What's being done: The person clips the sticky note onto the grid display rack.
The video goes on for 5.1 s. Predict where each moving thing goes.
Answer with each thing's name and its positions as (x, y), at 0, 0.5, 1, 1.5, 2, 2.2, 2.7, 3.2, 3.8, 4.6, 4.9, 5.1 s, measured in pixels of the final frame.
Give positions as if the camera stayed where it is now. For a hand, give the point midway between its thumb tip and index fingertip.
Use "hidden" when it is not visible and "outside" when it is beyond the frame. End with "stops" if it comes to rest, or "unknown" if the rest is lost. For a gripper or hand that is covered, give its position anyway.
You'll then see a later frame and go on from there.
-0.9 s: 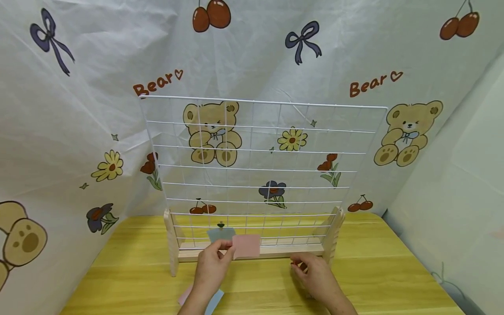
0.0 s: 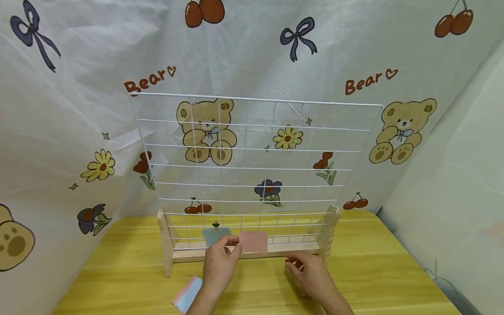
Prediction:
pink sticky note: (254, 242) (259, 239) (264, 237) stops
wooden clip with red heart: (287, 261) (288, 260) (288, 260) (287, 261) (287, 255) (287, 252) (287, 240) (282, 234) (275, 227) (271, 225) stops
left hand: (245, 244) (252, 242) (256, 240) stops
right hand: (289, 264) (289, 264) (289, 263) (289, 263) (289, 256) (290, 253) (292, 242) (289, 235) (279, 228) (276, 226) stops

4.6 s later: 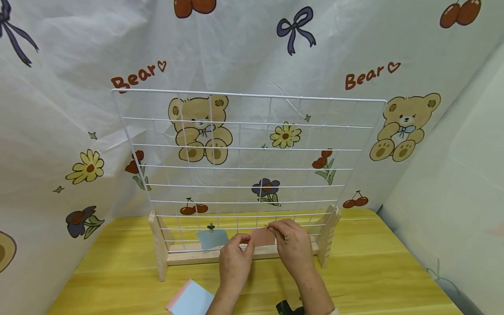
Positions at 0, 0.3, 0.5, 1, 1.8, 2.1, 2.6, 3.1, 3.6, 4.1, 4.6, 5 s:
left hand: (255, 241) (255, 241) (255, 242) (255, 241) (254, 241) (254, 240) (253, 241) (252, 245) (251, 253) (247, 261) (239, 267) (227, 272)
right hand: (273, 228) (272, 229) (271, 228) (271, 227) (274, 227) (275, 227) (276, 228) (276, 231) (271, 239) (273, 260) (289, 260) (295, 269)

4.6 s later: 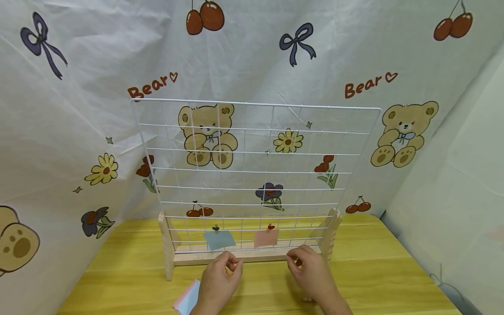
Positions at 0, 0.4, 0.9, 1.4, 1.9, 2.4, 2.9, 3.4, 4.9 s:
blue sticky note: (190, 299) (190, 299) (190, 299) (197, 298) (198, 299) (197, 298) (198, 298) (196, 299) (201, 300)
left hand: (243, 266) (232, 271) (212, 269) (198, 293) (193, 299) (192, 291) (199, 301) stops
right hand: (291, 260) (298, 269) (308, 276) (311, 281) (306, 281) (304, 281) (305, 282) (306, 284) (305, 286)

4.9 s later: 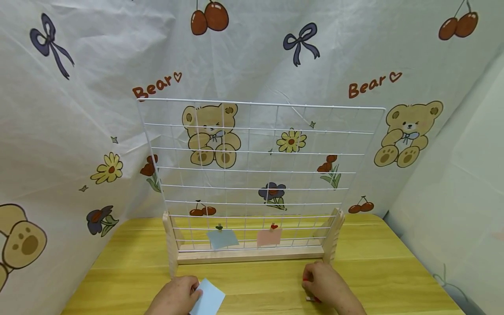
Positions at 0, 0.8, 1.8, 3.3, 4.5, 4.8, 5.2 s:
blue sticky note: (207, 298) (207, 298) (211, 293) (215, 237) (216, 204) stops
wooden clip with red heart: (304, 283) (305, 284) (304, 277) (296, 275) (291, 276) (289, 277) (282, 277)
left hand: (204, 296) (204, 293) (206, 284) (205, 237) (204, 205) stops
right hand: (308, 286) (308, 286) (307, 279) (299, 279) (293, 280) (291, 281) (285, 281)

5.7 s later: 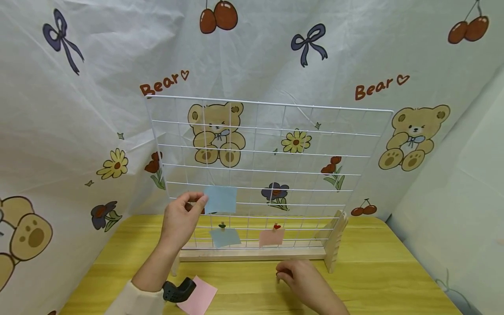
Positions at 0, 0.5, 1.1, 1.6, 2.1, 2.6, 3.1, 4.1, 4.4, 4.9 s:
wooden clip with red heart: (278, 277) (263, 260) (247, 230) (239, 208) (232, 196) (228, 191) (227, 187) (222, 185) stops
right hand: (279, 277) (266, 262) (251, 231) (244, 210) (236, 197) (232, 192) (232, 187) (224, 184) stops

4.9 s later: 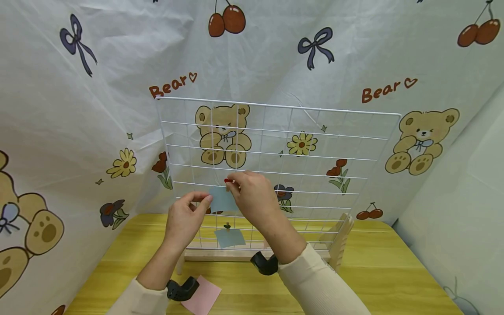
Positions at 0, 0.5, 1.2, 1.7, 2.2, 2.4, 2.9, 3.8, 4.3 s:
left hand: (214, 199) (213, 201) (213, 214) (215, 230) (216, 245) (214, 249) (213, 258) (212, 267) (208, 270)
right hand: (229, 184) (231, 189) (234, 214) (237, 236) (245, 257) (250, 261) (258, 273) (274, 282) (285, 282)

